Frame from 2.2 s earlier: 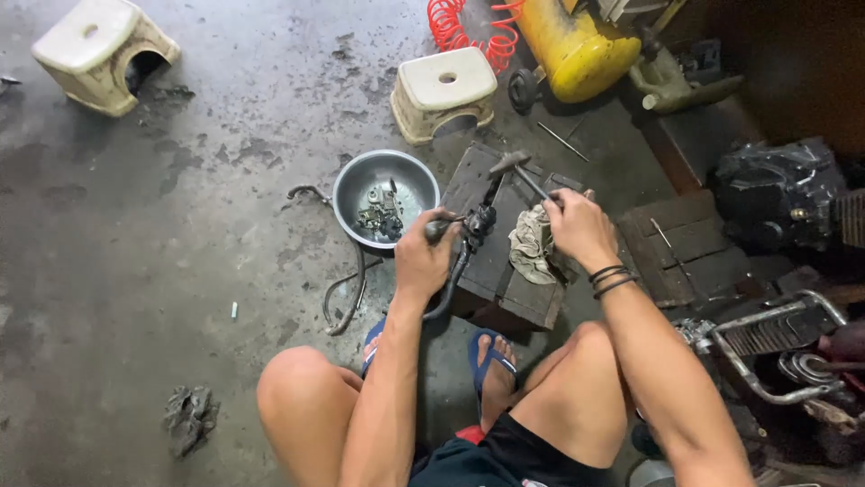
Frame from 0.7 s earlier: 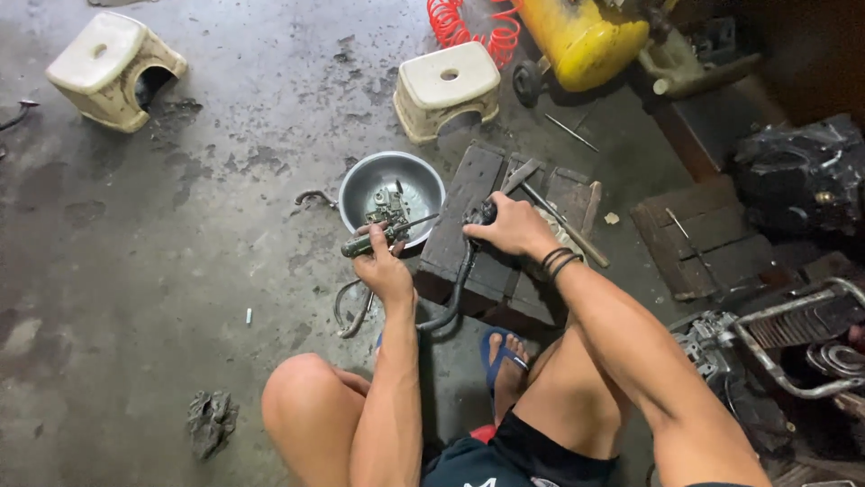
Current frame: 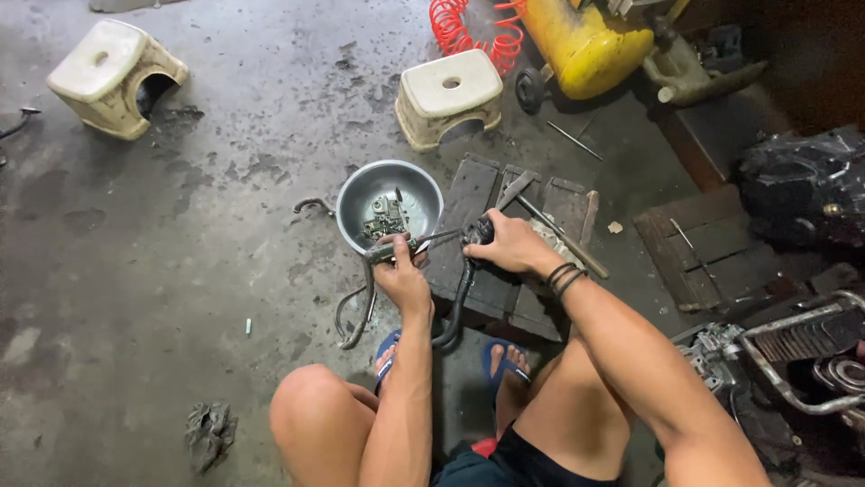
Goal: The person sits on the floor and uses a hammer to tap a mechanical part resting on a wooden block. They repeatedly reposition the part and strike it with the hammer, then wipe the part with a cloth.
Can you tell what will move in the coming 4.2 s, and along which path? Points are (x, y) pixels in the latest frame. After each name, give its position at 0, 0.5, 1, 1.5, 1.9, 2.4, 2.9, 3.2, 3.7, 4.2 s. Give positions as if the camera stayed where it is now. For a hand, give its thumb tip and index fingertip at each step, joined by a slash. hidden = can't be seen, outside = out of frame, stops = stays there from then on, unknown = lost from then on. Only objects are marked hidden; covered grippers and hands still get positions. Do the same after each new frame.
green-handled screwdriver: (406, 246) (434, 251) (448, 256) hidden hidden hidden (444, 264) stops
metal valve assembly with black hose: (477, 234) (482, 239) (479, 237) (480, 234) (469, 232) (466, 232) (474, 242) (474, 242) (470, 235) (461, 251)
left hand: (397, 240)/(398, 241) (426, 247)/(432, 244) (448, 273)/(438, 267) (492, 255)/(471, 224) (477, 249)/(457, 232) (471, 245)/(449, 230) (445, 246)/(423, 243) (462, 311)/(433, 308) (471, 319)/(461, 310) (508, 331)/(485, 340)
right hand: (466, 254)/(486, 229) (470, 260)/(491, 229) (467, 256)/(485, 225) (511, 247)/(516, 232) (529, 249)/(534, 230) (532, 251)/(539, 236) (538, 239)/(547, 222) (524, 235)/(531, 214) (461, 257)/(466, 217) (455, 271)/(442, 233)

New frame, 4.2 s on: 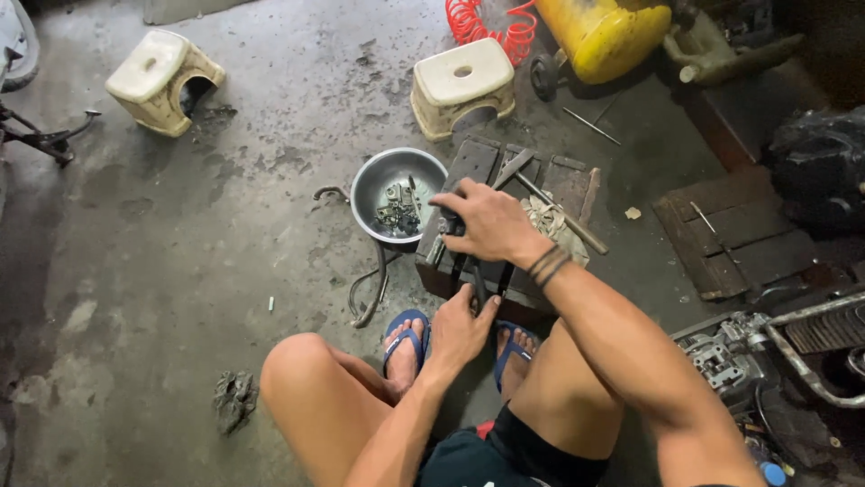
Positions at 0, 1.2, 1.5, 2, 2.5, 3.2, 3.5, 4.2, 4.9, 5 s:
metal valve assembly with black hose: (453, 222) (431, 222) (436, 223) (450, 216) (442, 211) (444, 210) (446, 210) (458, 203) (468, 193) (468, 192)
left hand: (500, 300)/(479, 310) (419, 240)/(430, 170) (422, 246)/(432, 183) (433, 231)/(440, 170) (421, 205)/(432, 159) (419, 205)/(433, 159) (436, 231)/(438, 167) (445, 233)/(429, 201) (443, 231)/(425, 197) (444, 231)/(424, 195)
right hand: (446, 240)/(433, 204) (449, 244)/(454, 209) (450, 248)/(461, 202) (456, 238)/(468, 200) (471, 220)/(458, 187) (467, 219)/(465, 188) (460, 234)/(460, 193) (491, 197)/(482, 185) (498, 182)/(491, 162) (497, 180)/(492, 159)

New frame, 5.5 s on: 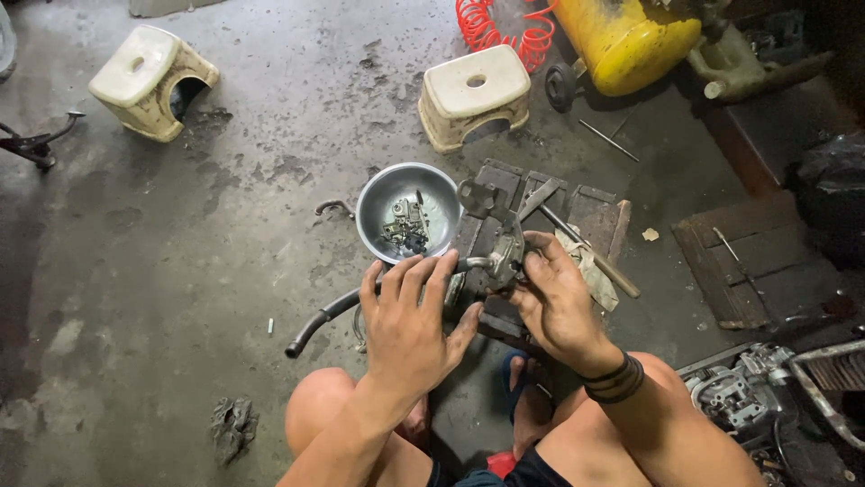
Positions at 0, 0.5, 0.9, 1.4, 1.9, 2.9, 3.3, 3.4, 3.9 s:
metal hammer: (576, 238) (576, 238) (576, 238) (576, 238) (576, 238) (569, 233) (567, 229) (570, 227) (541, 245)
metal valve assembly with black hose: (497, 261) (496, 269) (490, 276) (492, 277) (487, 281) (433, 269) (450, 266) stops
left hand: (478, 303)/(453, 250) (480, 304)/(454, 251) (486, 312)/(459, 256) (501, 318)/(482, 269) (495, 317)/(471, 277) (436, 295)/(419, 266) (453, 291)/(436, 257) stops
right hand: (533, 255)/(527, 235) (511, 272)/(517, 246) (515, 271)/(520, 254) (505, 265)/(510, 254) (519, 273)/(513, 247) (590, 260)/(598, 245) (581, 248)/(598, 243) (585, 242)/(597, 240) (548, 281)/(550, 270)

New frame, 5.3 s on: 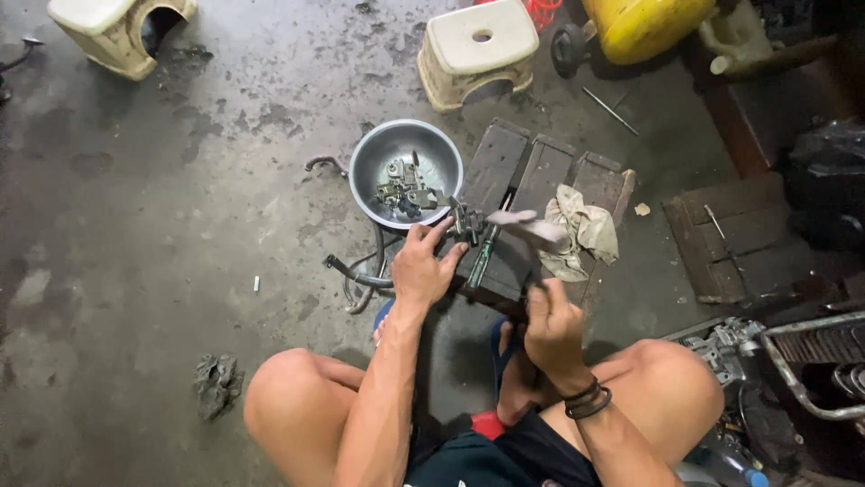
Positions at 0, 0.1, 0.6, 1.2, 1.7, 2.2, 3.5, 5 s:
metal hammer: (534, 260) (514, 266) (532, 254) (542, 267) (511, 263) (520, 256) (523, 251) (528, 246)
left hand: (465, 248)/(452, 222) (466, 246)/(451, 221) (466, 248)/(453, 222) (467, 249)/(452, 222) (463, 244)/(448, 217) (451, 239)/(443, 212) (464, 236)/(470, 206) (465, 235)/(470, 205)
right hand: (538, 289)/(533, 297) (523, 288)/(524, 296) (534, 284)/(534, 288) (539, 293)/(536, 299) (522, 284)/(530, 295) (529, 283)/(521, 299) (542, 270)/(546, 279) (548, 263)/(557, 281)

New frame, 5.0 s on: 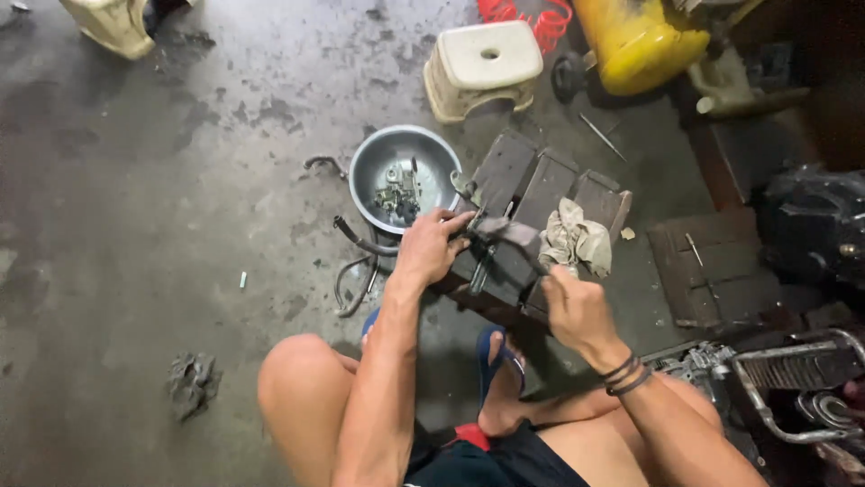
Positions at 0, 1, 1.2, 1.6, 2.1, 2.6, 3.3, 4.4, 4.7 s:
metal hammer: (531, 260) (541, 253) (573, 271) (527, 253) (524, 255) (523, 249) (544, 238) stops
metal valve assembly with black hose: (474, 230) (478, 228) (478, 228) (479, 227) (479, 225) (476, 220) (480, 218) (478, 217) (436, 197)
left hand: (467, 244)/(474, 216) (467, 246)/(474, 215) (467, 245)/(474, 215) (468, 243)/(476, 213) (469, 242)/(479, 210) (466, 239)/(474, 209) (466, 238)/(472, 206) (456, 236)/(471, 216) (420, 225)/(430, 210)
right hand: (549, 277)/(556, 295) (559, 271)/(553, 285) (556, 301)/(558, 284) (543, 274)/(550, 290) (540, 271)/(556, 285) (540, 265)/(547, 286) (556, 256)/(561, 276) (554, 265)/(560, 258) (553, 265)/(560, 258)

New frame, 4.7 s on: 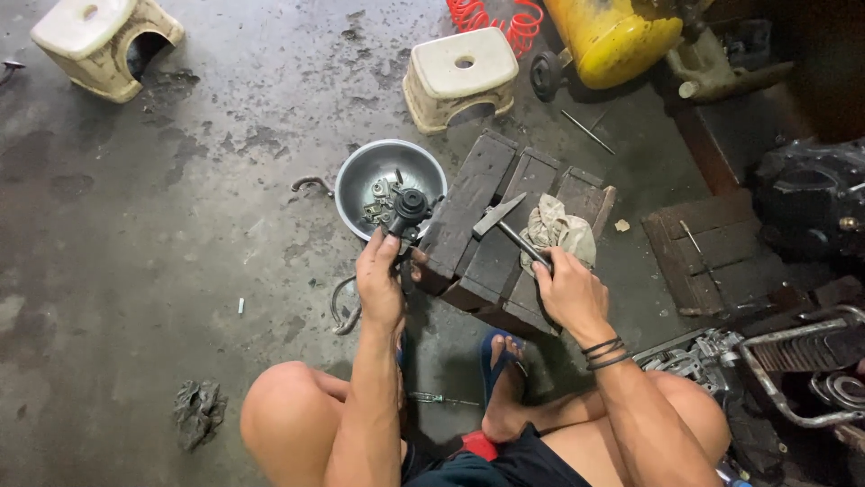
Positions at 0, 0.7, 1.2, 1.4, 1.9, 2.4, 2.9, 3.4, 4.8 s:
metal valve assembly with black hose: (408, 210) (485, 243) (495, 254) (496, 260) (499, 273) (503, 282) (503, 283) (508, 285) (491, 261)
left hand: (394, 239)/(404, 223) (465, 267)/(475, 251) (480, 277)/(478, 250) (485, 281)/(478, 243) (482, 296)/(478, 255) (487, 308)/(480, 263) (485, 307)/(480, 263) (491, 314)/(485, 270) (461, 285)/(468, 253)

